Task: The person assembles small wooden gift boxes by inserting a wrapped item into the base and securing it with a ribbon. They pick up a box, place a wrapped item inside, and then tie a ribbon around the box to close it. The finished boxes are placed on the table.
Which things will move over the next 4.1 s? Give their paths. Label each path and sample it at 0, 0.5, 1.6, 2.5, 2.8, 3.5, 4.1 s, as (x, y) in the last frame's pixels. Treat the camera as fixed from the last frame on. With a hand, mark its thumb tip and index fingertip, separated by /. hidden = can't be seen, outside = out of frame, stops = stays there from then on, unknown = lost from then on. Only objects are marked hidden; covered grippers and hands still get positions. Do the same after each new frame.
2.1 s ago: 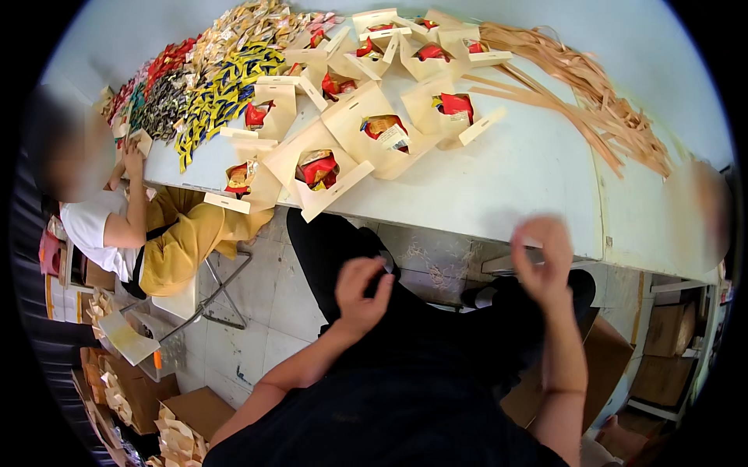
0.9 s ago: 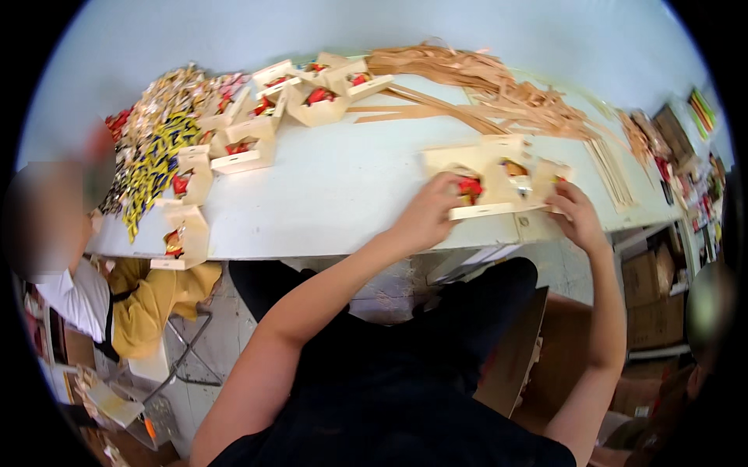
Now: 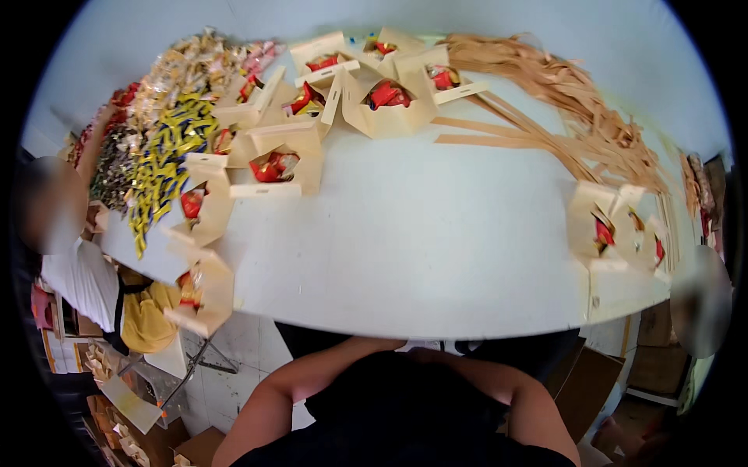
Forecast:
tan gift box with candy: (278, 163) (278, 163) (278, 163) (278, 163) (278, 163) (423, 190) (529, 199)
tan gift box with candy: (200, 291) (200, 291) (200, 291) (200, 291) (200, 291) (233, 292) (322, 297)
large brown cardboard carton: (581, 385) (581, 385) (519, 419) (492, 430) (484, 429) stops
left hand: (407, 327)/(409, 322) (377, 333)/(378, 327) (364, 303)/(365, 297) (261, 359)/(254, 352) (155, 275)/(136, 247) (198, 252)/(191, 241) (313, 252)/(324, 239)
right hand: (401, 358)/(401, 356) (360, 369)/(362, 368) (515, 391)/(525, 387) (471, 378)/(475, 374) (376, 290)/(380, 263) (448, 235)/(442, 219) (370, 314)/(363, 307)

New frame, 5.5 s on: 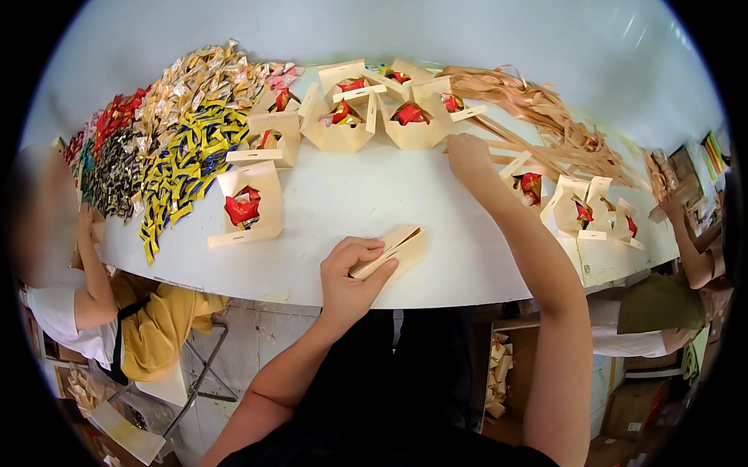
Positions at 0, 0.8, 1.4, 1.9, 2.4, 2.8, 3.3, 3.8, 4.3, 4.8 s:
tan gift box with candy: (393, 253) (394, 253) (394, 249) (396, 251) (394, 251) (393, 252) (394, 267) (401, 268) (403, 268) (426, 270)
tan ribbon strip: hidden (490, 170) (492, 154) (453, 222) (454, 211) (454, 214) (450, 218) (370, 249) (366, 245) (429, 220)
left hand: (391, 261)/(381, 257) (394, 252)/(382, 243) (391, 249)/(378, 241) (392, 257)/(383, 246) (389, 260)/(383, 247) (389, 260)/(383, 247) (386, 251)/(387, 249) (299, 224)/(312, 223) (372, 279)/(369, 276) (423, 219)/(428, 227)
right hand: (449, 152)/(451, 152) (429, 164)/(432, 165) (455, 139)/(447, 138) (457, 226)/(443, 223) (407, 253)/(405, 260) (408, 250)/(410, 259) (400, 249)/(400, 255) (395, 269)/(421, 260) (406, 261)/(425, 260) (415, 247)/(423, 251)

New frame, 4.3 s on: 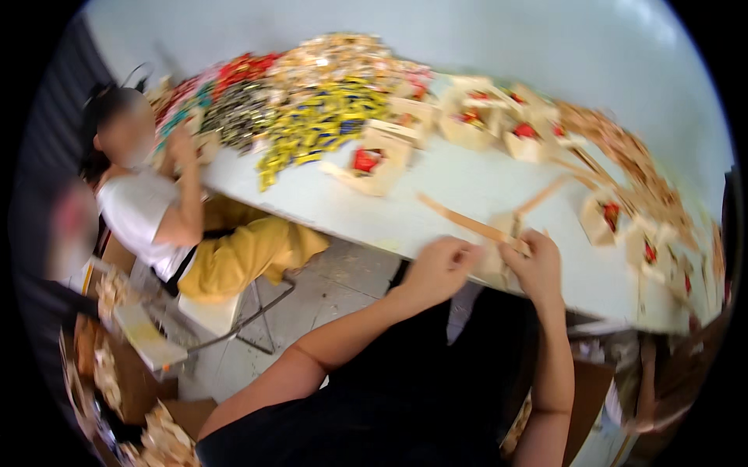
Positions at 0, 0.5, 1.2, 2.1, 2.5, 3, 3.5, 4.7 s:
tan gift box with candy: (500, 249) (519, 256) (516, 251) (518, 241) (525, 256) (526, 245) (519, 259) (525, 244)
tan ribbon strip: (473, 224) (528, 216) (545, 219) (547, 238) (525, 263) (532, 272) (515, 274) (506, 239)
left hand: (472, 252)/(468, 251) (524, 213)/(527, 222) (535, 229)/(533, 232) (526, 229)/(531, 232) (526, 234)/(530, 238) (529, 249)/(533, 244) (521, 244)/(529, 228) (306, 191)/(309, 198)
right hand: (503, 245)/(517, 251) (511, 239)/(516, 245) (575, 200)/(565, 215) (537, 239)/(535, 237) (528, 244)/(540, 239) (525, 244)/(528, 237) (524, 230)/(523, 236) (577, 221)/(564, 221)

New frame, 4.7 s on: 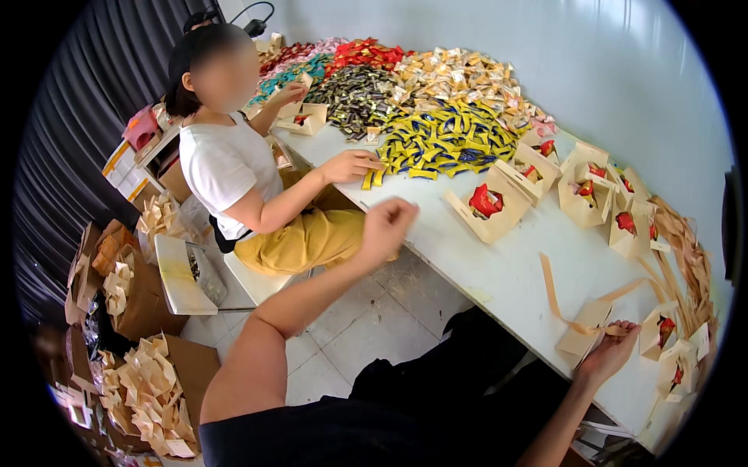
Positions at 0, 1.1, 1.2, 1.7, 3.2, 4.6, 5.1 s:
tan gift box with candy: (587, 333) (583, 337) (583, 335) (596, 312) (585, 329) (573, 348) (565, 355)
tan ribbon strip: (573, 322) (563, 321) (553, 312) (554, 286) (580, 336) (579, 339) (580, 352)
small wrapped snack packet: hidden (400, 162) (449, 170) (613, 383) hidden hidden hidden
left hand: (413, 208)/(412, 215) (392, 146)/(396, 151) (449, 171)/(454, 171) (614, 387)/(618, 381) (566, 347)/(564, 344) (577, 330)/(575, 318) (576, 346)/(581, 336)
right hand: (637, 328)/(628, 325) (625, 332)/(611, 335) (614, 330)/(602, 330) (610, 310)/(595, 311) (595, 332)/(596, 332) (585, 355)/(583, 354) (572, 347)/(576, 343)

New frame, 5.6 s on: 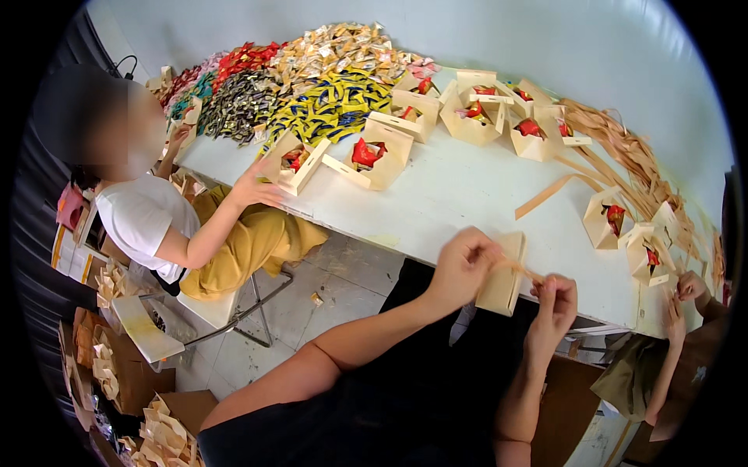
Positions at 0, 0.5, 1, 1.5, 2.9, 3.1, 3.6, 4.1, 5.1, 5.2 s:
tan gift box with candy: (501, 274) (575, 421) hidden hidden hidden hidden hidden hidden hidden hidden
tan gift box with candy: (373, 155) (374, 155) (418, 205) (492, 257) (474, 230) (473, 228) (470, 228) (474, 241) (483, 241) (487, 245)
tan ribbon strip: (517, 267) (583, 407) hidden hidden hidden hidden hidden hidden hidden hidden
tan ribbon strip: (548, 193) (548, 193) (548, 193) (548, 193) (554, 223) (546, 222) (536, 211) (538, 214) (476, 190) (481, 189)
left hand: (498, 254)/(497, 258) (351, 175)/(344, 181) (381, 201)/(384, 209) (489, 235)/(498, 227) (471, 237)/(465, 216) (469, 236)/(465, 216) (468, 238)/(465, 217) (470, 233)/(470, 228) (482, 204)/(492, 213) (490, 203)/(498, 212)
right hand: (550, 283)/(548, 286) (628, 387)/(631, 384) (527, 292)/(538, 277) (495, 265)/(499, 258) (501, 234)/(497, 243) (489, 232)/(485, 247) (484, 224)/(476, 242) (484, 225)/(479, 239) (475, 238)/(495, 251) (478, 242)/(499, 253)

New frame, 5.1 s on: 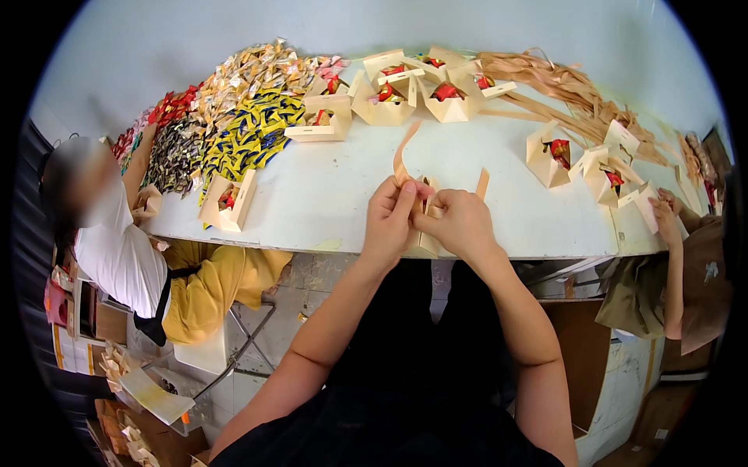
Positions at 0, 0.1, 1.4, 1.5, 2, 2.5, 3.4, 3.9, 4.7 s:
tan gift box with candy: (423, 217) (428, 220) (442, 226) (446, 225) (442, 222) (447, 214) (421, 220) (425, 219) (446, 215)
tan ribbon strip: (404, 169) (408, 167) (442, 226) (445, 235) (429, 236) (435, 204) (420, 212) (427, 201) (458, 202)
left hand: (409, 181)/(423, 187) (416, 178)/(428, 185) (443, 203)/(452, 204) (444, 204)/(454, 203) (429, 202)/(441, 181) (393, 195)/(416, 198) (400, 240)/(399, 232) (427, 220)/(431, 208) (448, 213)/(439, 207)
right hand: (414, 216)/(441, 222) (418, 219)/(445, 223) (447, 212)/(441, 190) (449, 210)/(442, 193) (447, 194)/(443, 198) (516, 183)/(503, 188) (434, 214)/(435, 210) (437, 216)/(441, 217) (468, 226)/(470, 225)

